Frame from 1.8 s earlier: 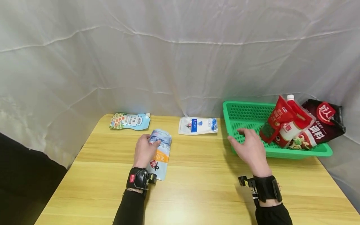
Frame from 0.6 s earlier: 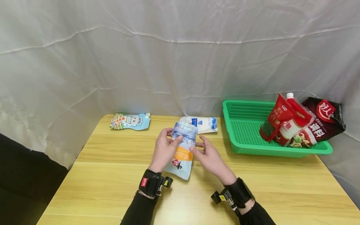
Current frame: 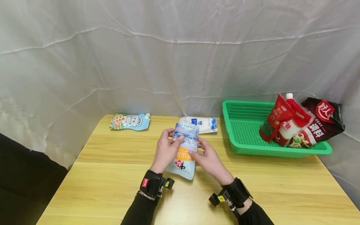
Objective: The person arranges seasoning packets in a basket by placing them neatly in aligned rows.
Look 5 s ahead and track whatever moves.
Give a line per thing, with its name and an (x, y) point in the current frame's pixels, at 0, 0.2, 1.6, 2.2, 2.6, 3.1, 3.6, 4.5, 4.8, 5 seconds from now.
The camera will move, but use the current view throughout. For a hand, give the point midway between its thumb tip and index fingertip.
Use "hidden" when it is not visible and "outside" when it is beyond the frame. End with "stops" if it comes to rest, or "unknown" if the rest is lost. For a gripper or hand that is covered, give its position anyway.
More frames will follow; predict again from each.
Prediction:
light blue salt pouch with orange band: (184, 151) (184, 150) (196, 153) (192, 147) (186, 138) (187, 138) (197, 143) (195, 144) (192, 138) (189, 135)
left hand: (180, 133) (180, 132) (188, 136) (183, 132) (173, 127) (175, 127) (178, 130) (182, 134) (177, 131) (174, 129)
right hand: (194, 144) (195, 144) (203, 143) (202, 138) (199, 140) (202, 140) (211, 142) (211, 137) (210, 134) (205, 136)

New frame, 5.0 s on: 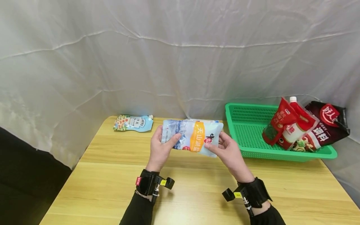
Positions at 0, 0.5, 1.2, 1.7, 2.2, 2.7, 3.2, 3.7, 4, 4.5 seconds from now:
light blue salt pouch with orange band: (192, 136) (193, 136) (201, 137) (201, 141) (200, 135) (198, 131) (200, 131) (202, 134) stops
left hand: (178, 130) (179, 130) (182, 133) (187, 140) (185, 136) (183, 134) (186, 136) (189, 139) (192, 143) (192, 142)
right hand: (208, 138) (208, 138) (218, 137) (217, 139) (220, 131) (210, 133) (213, 132) (214, 134) (211, 137) (212, 134)

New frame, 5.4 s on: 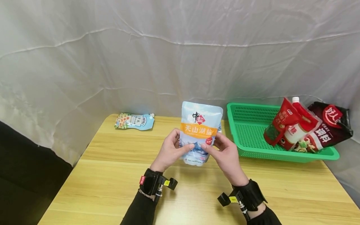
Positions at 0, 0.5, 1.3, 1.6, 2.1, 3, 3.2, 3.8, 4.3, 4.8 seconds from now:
light blue salt pouch with orange band: (199, 134) (199, 136) (194, 142) (195, 142) (201, 150) (207, 149) (217, 137) (255, 108) (266, 110) (266, 119)
left hand: (191, 141) (193, 139) (191, 137) (191, 137) (197, 144) (200, 143) (196, 136) (213, 128) (235, 133) (238, 136)
right hand: (206, 139) (207, 140) (204, 144) (205, 143) (214, 141) (218, 141) (231, 130) (270, 103) (279, 102) (275, 110)

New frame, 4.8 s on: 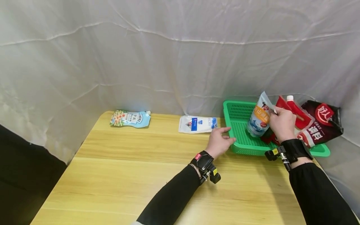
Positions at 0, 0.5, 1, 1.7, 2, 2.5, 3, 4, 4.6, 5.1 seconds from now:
white salt pouch with blue label: (198, 124) (198, 124) (198, 124) (198, 124) (198, 124) (199, 124) (199, 124) (187, 127) (180, 130) (180, 138)
left hand: (234, 134) (234, 134) (234, 134) (231, 135) (226, 134) (207, 122) (206, 125) (197, 129) (189, 130) (189, 140)
right hand: (270, 109) (269, 115) (277, 109) (239, 141) (236, 143) (237, 143) (237, 143) (236, 142) (229, 132) (201, 132)

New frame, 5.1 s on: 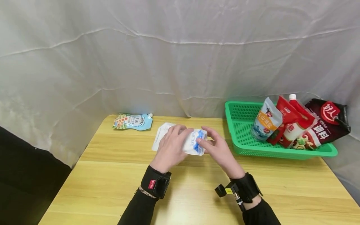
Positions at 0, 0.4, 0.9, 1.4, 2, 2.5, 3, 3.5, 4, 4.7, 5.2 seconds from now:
white salt pouch with blue label: (180, 139) (181, 138) (191, 126) (191, 122) (186, 123) (185, 122) (191, 126) (193, 122) (194, 121) (199, 125) (206, 131)
left hand: (190, 141) (192, 141) (184, 122) (181, 122) (186, 125) (184, 124) (189, 128) (187, 126) (190, 128) (192, 131) (194, 134)
right hand: (201, 133) (201, 134) (213, 126) (216, 124) (209, 126) (211, 125) (204, 133) (205, 132) (204, 132) (208, 128) (211, 130)

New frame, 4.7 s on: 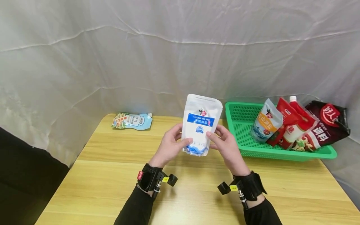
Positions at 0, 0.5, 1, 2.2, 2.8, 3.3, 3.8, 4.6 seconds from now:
white salt pouch with blue label: (200, 125) (207, 131) (213, 125) (219, 125) (255, 106) (255, 110) (251, 119) (252, 122)
left hand: (192, 131) (194, 134) (193, 132) (191, 129) (206, 124) (230, 128) (235, 132) (235, 133)
right hand: (209, 128) (211, 131) (217, 126) (231, 122) (268, 102) (266, 105) (258, 113) (261, 118)

